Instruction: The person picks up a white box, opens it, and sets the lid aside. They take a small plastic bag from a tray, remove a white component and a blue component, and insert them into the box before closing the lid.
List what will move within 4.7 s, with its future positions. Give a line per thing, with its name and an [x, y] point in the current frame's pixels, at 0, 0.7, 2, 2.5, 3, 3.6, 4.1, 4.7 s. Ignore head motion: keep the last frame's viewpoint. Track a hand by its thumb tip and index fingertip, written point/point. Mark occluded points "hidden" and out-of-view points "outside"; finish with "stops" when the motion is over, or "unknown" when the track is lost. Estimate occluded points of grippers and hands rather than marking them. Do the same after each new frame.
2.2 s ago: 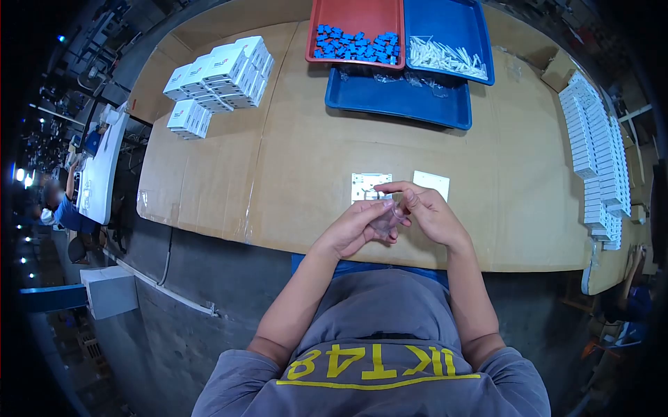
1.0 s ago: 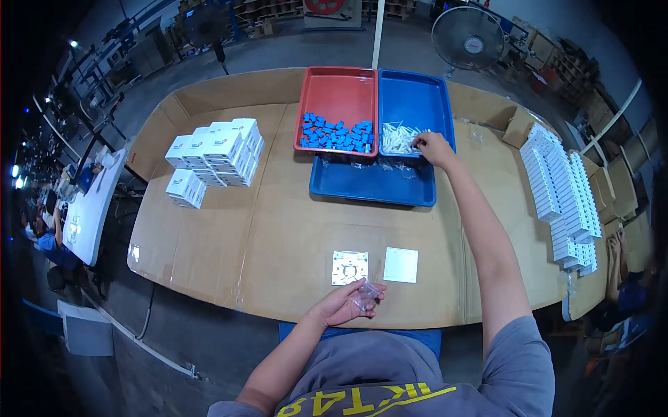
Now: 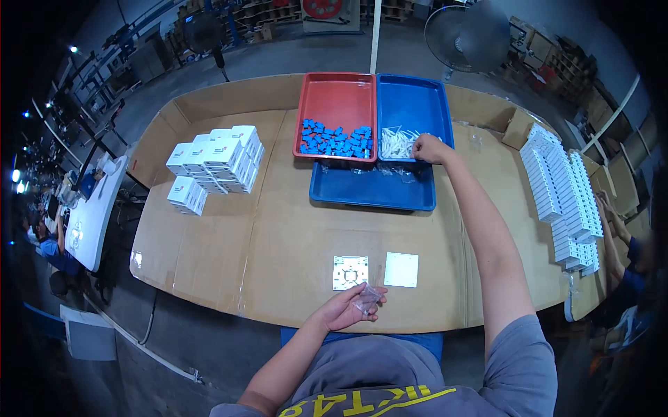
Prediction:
small white plastic component: hidden hidden hidden hidden hidden hidden [432, 174] [372, 288]
right hand: [413, 157]/[414, 156] [427, 150]/[424, 151] [367, 289]/[362, 293] [361, 295]/[360, 298] [412, 186]/[410, 184] [411, 146]/[408, 142] [438, 176]/[437, 172] [380, 291]/[376, 286]

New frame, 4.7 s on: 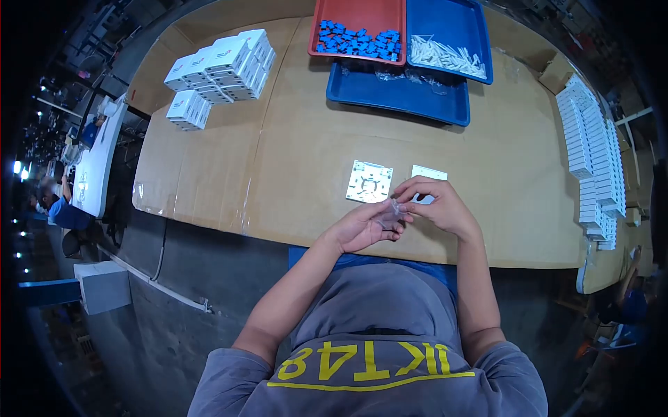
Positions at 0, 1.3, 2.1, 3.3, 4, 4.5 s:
right hand: [406, 207]/[401, 201] [427, 152]/[417, 156] [449, 64]/[449, 64] [444, 66]/[445, 64] [444, 59]/[445, 56] [467, 45]/[464, 46]

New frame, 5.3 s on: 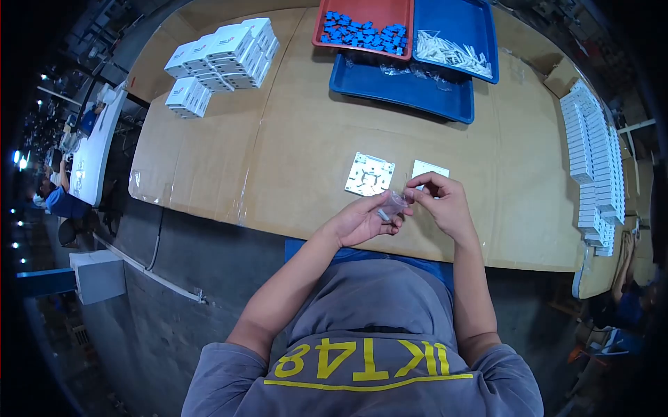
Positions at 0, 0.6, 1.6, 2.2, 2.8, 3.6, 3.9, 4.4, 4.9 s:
small clear plastic bag: [391, 206] [388, 212] [392, 211] [392, 210] [394, 208] [393, 207] [395, 206] [394, 211] [381, 237]
small white plastic component: hidden hidden [462, 59] [465, 38] [412, 190] hidden hidden hidden hidden
left hand: [383, 188]/[405, 200] [386, 192]/[405, 203] [384, 193]/[409, 203] [384, 193]/[407, 203] [384, 190]/[406, 202] [385, 188]/[407, 195] [388, 188]/[409, 196] [388, 195]/[412, 203] [387, 240]/[399, 223]
right hand: [411, 191]/[409, 186] [398, 202]/[395, 208] [462, 60]/[458, 55] [464, 42]/[463, 35] [413, 195]/[414, 189] [400, 193]/[391, 201] [401, 193]/[394, 200] [456, 62]/[454, 55] [465, 55]/[465, 54]

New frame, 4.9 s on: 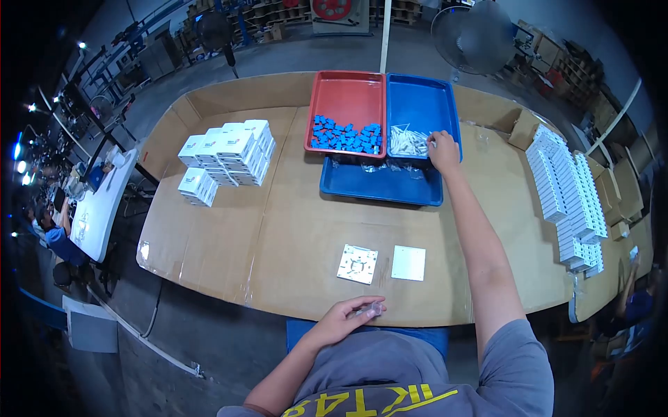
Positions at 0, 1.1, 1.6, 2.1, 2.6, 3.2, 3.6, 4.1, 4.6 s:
small clear plastic bag: [368, 311] [388, 246] [386, 262] [389, 261] [382, 260] [383, 263] [385, 262] stops
small white plastic component: [430, 143] [409, 226] [392, 254] hidden hidden hidden hidden hidden hidden
left hand: [373, 313]/[383, 299] [373, 232]/[399, 232] [381, 244]/[399, 249] [385, 250]/[400, 256] [383, 255]/[384, 250] [376, 253]/[378, 249] [375, 254]/[376, 250] [379, 258]/[380, 255] [384, 262]/[382, 254]
right hand: [431, 143]/[430, 142] [424, 223]/[424, 218] [395, 249]/[392, 248] [400, 258]/[397, 256] [395, 258]/[397, 238] [391, 257]/[392, 252] [395, 255]/[395, 252] [399, 259]/[401, 257] [392, 262]/[393, 258]

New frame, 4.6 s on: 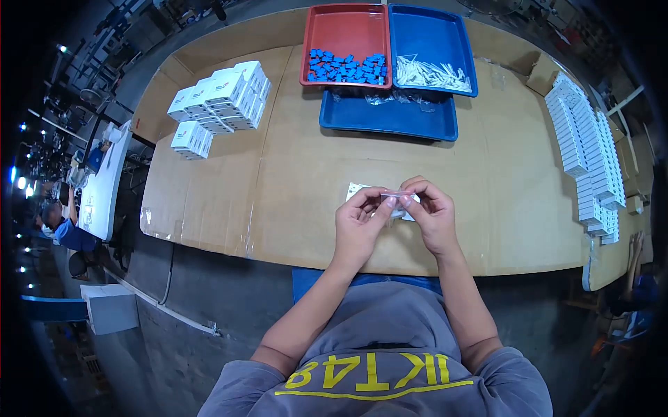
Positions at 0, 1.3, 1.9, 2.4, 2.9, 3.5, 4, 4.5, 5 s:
left hand: [391, 201]/[390, 192] [375, 190]/[389, 199] [381, 194]/[385, 192] [392, 209]/[389, 198] [383, 202]/[379, 191] [383, 201]/[382, 187] [385, 204]/[384, 193] [375, 197]/[375, 188] [378, 198]/[378, 187]
right hand: [402, 201]/[402, 196] [406, 205]/[401, 198] [405, 210]/[406, 195] [401, 201]/[400, 184] [392, 206]/[390, 185] [394, 205]/[391, 188] [393, 207]/[394, 181] [389, 207]/[388, 197] [396, 201]/[390, 201]

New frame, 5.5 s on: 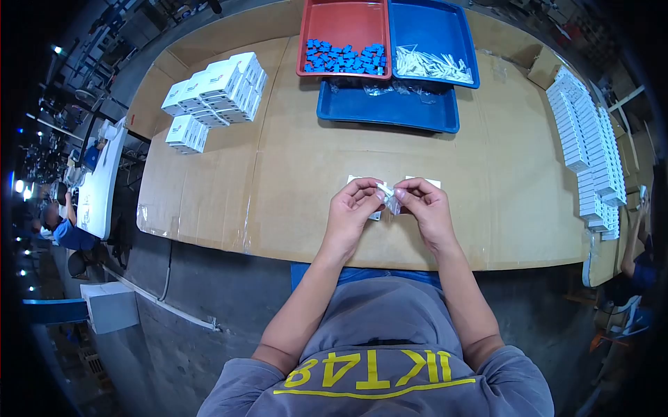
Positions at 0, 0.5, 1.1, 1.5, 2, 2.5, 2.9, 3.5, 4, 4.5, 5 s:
small clear plastic bag: [388, 197] [384, 194] [384, 200] [386, 198] [383, 196] [380, 193] [366, 197] [365, 201] [367, 200] [366, 202] [356, 201]
left hand: [379, 193]/[379, 183] [381, 194]/[376, 177] [378, 197]/[376, 183] [375, 193]/[375, 180] [371, 191]/[377, 190] [370, 196]/[374, 188] [355, 203]/[356, 192] [358, 203]/[353, 197] [361, 206]/[359, 198] [360, 219]/[360, 208] [363, 226]/[356, 195]
right hand: [399, 191]/[396, 186] [397, 192]/[396, 188] [392, 201]/[389, 186] [392, 203]/[393, 176] [398, 196]/[394, 189] [398, 190]/[393, 185] [385, 203]/[379, 200] [377, 206]/[378, 202] [375, 203]/[378, 199] [377, 208]/[379, 206] [382, 144]/[384, 141]

